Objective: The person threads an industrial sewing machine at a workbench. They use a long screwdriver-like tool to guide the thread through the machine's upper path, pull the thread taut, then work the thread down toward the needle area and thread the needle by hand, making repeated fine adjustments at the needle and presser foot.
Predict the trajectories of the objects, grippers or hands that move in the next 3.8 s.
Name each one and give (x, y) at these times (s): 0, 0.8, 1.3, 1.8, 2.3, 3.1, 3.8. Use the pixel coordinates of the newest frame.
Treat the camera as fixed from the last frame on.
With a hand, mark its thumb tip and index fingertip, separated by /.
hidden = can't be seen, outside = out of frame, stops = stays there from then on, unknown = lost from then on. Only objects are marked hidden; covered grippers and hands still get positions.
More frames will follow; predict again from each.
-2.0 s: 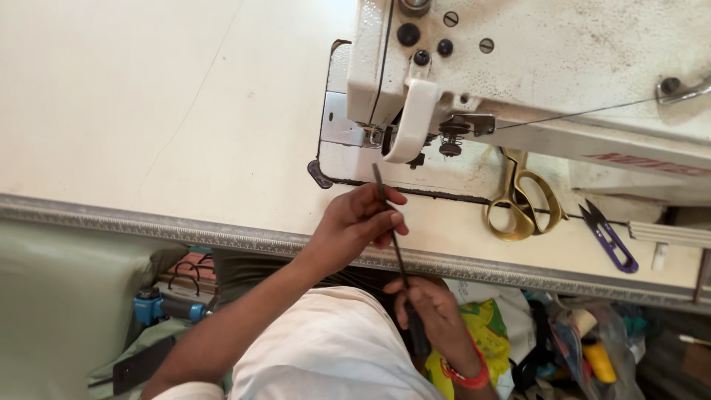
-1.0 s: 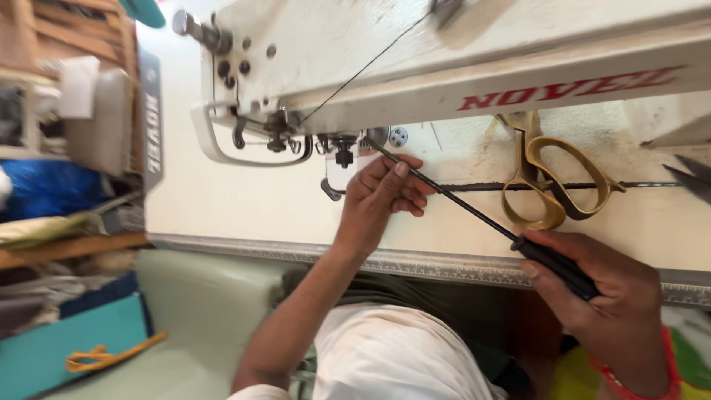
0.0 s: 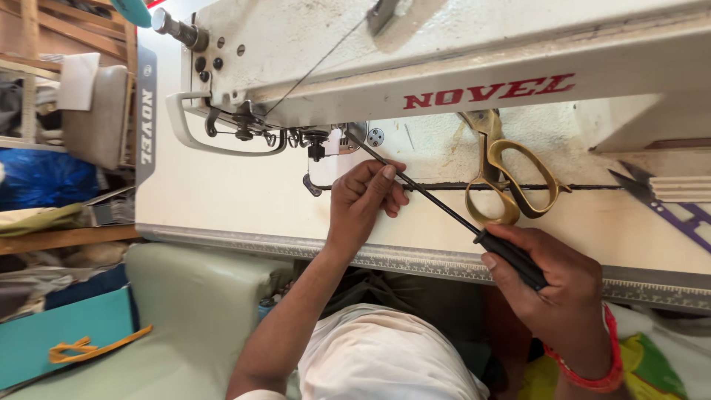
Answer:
long black-handled screwdriver: (447, 209) (427, 222) (305, 238) (304, 201) (292, 163) (268, 158) (268, 158)
black sewing thread: (317, 67) (317, 67) (317, 67) (317, 67) (317, 67) (283, 137) (301, 167)
left hand: (388, 168)/(403, 172) (374, 179)/(385, 185) (291, 221)/(313, 226) (296, 166)/(306, 182) (299, 107)/(284, 107) (331, 126)/(313, 129) (309, 263)/(306, 260)
right hand: (490, 255)/(496, 227) (506, 277)/(518, 247) unknown

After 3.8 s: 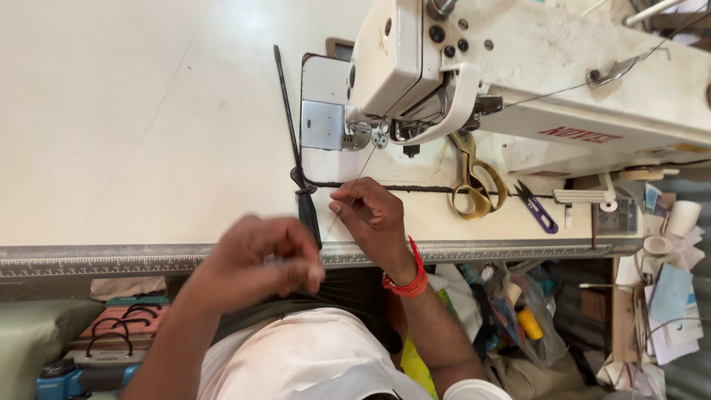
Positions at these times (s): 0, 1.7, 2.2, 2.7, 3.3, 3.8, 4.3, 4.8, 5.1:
long black-handled screwdriver: (295, 150) (279, 146) (260, 156) (243, 176) (364, 237) (449, 207) (463, 188) (463, 175) (459, 174)
black sewing thread: (367, 162) (478, 104) stops
left hand: (323, 267)/(314, 265) (310, 229)/(306, 209) (304, 226)/(300, 209) (304, 206)/(295, 199) (335, 228)/(335, 232) (374, 169)/(376, 171) (364, 152)/(367, 149) (352, 140)/(362, 140) (343, 145)/(356, 146)

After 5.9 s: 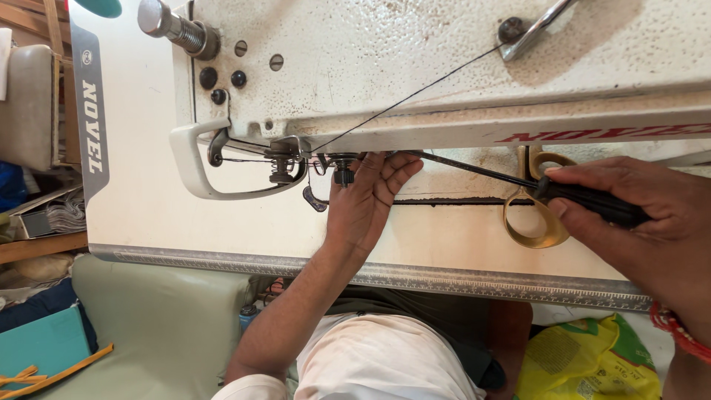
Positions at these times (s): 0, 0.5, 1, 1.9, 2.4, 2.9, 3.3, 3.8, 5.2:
long black-handled screwdriver: (511, 179) (504, 174) (498, 159) (504, 162) (505, 157) (507, 152) (508, 150) (507, 149) (504, 145)
left hand: (371, 151)/(389, 146) (374, 148)/(390, 145) (340, 148)/(331, 150) (338, 147)/(331, 152) (340, 146)/(331, 149) (340, 145)/(332, 149) (342, 144)/(335, 148) (340, 144)/(333, 147) (340, 144)/(331, 155)
right hand: (559, 209)/(555, 174) (541, 191)/(543, 160) (532, 194)/(553, 176) (527, 195)/(582, 187) (525, 191)/(573, 174) (526, 185)/(559, 150) (546, 177)/(555, 144) (546, 164)/(553, 148) (536, 175)/(538, 147)

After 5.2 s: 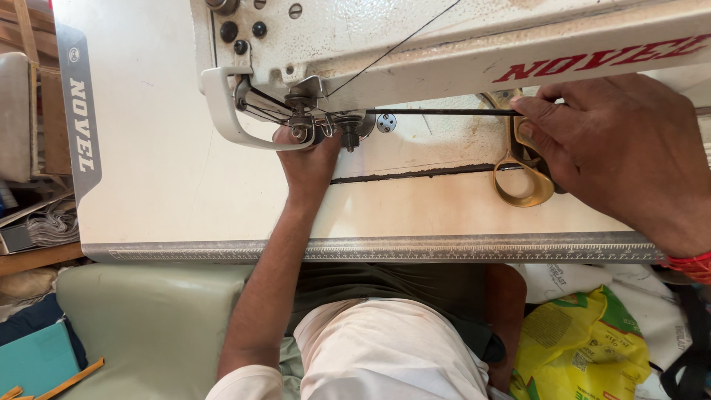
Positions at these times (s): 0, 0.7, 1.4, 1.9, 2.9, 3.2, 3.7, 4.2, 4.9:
long black-handled screwdriver: (494, 112) (472, 191) (445, 203) (436, 206) (431, 210) stops
silver sewing machine needle: hidden hidden (288, 200) (283, 202) (262, 180) stops
silver sewing machine needle: (427, 123) (427, 123) (427, 123) (427, 123) hidden hidden hidden (363, 221) (350, 218)
left hand: (337, 126)/(328, 138) (338, 133)/(332, 128) (281, 193)/(281, 190) (281, 195)/(283, 190) (219, 180)/(211, 170) (219, 182)/(210, 171) (306, 227)/(306, 209) (340, 229)/(348, 220) (326, 216)/(330, 212)
right hand: (526, 135)/(526, 108) (530, 206)/(514, 183) (488, 224)/(481, 199) (469, 203)/(472, 185) (458, 103)/(467, 86) (446, 112)/(463, 123) (382, 204)/(384, 178) (362, 229)/(369, 179) (362, 227)/(357, 219)

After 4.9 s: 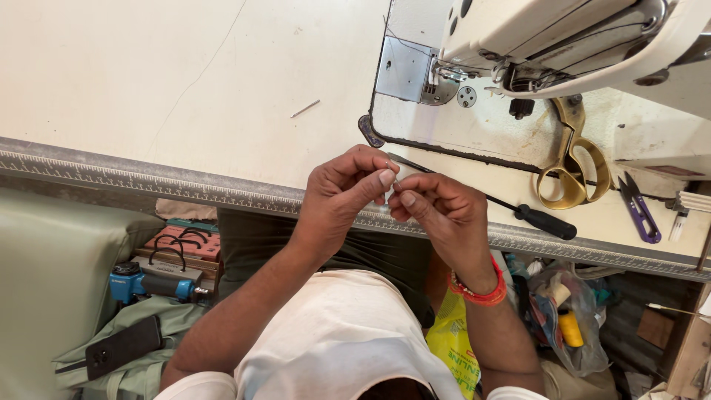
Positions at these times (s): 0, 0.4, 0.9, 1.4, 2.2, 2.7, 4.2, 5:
silver sewing machine needle: (396, 183) (395, 183) (395, 183) (401, 177) (414, 88) (431, 75) hidden hidden
left hand: (387, 176)/(390, 172) (388, 174)/(389, 171) (386, 173)/(390, 170) (389, 180)/(397, 174) (406, 96)/(406, 91) (421, 85)/(421, 79) (420, 84)/(411, 82) (419, 80)/(409, 82)
right hand: (407, 196)/(399, 186) (406, 194)/(396, 188) (405, 192)/(396, 186) (403, 189)/(397, 184) (407, 182)/(407, 163) (406, 187)/(407, 174) (396, 194)/(396, 186) (395, 195)/(397, 187)

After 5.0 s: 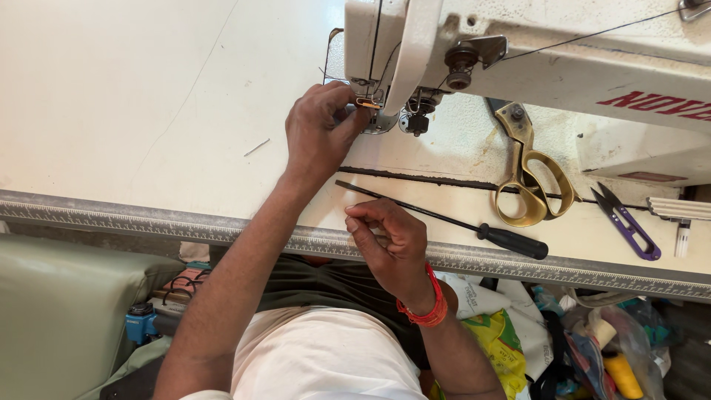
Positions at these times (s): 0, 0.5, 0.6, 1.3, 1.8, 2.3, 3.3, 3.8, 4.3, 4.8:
left hand: (365, 110)/(357, 114) (365, 110)/(356, 111) (365, 111)/(357, 110) (365, 109)/(359, 103) (368, 110)/(355, 98) (370, 104)/(349, 90) (351, 84)/(363, 76) (352, 100)/(373, 78) (361, 104)/(361, 101) (375, 105)/(373, 104)
right hand: (349, 222)/(349, 213) (351, 222)/(350, 213) (351, 222)/(350, 213) (351, 222)/(349, 214) (351, 224)/(351, 216) (352, 222)/(351, 213) (407, 123)/(416, 105) (414, 131)/(417, 114) (418, 136)/(425, 117) (413, 134)/(422, 117)

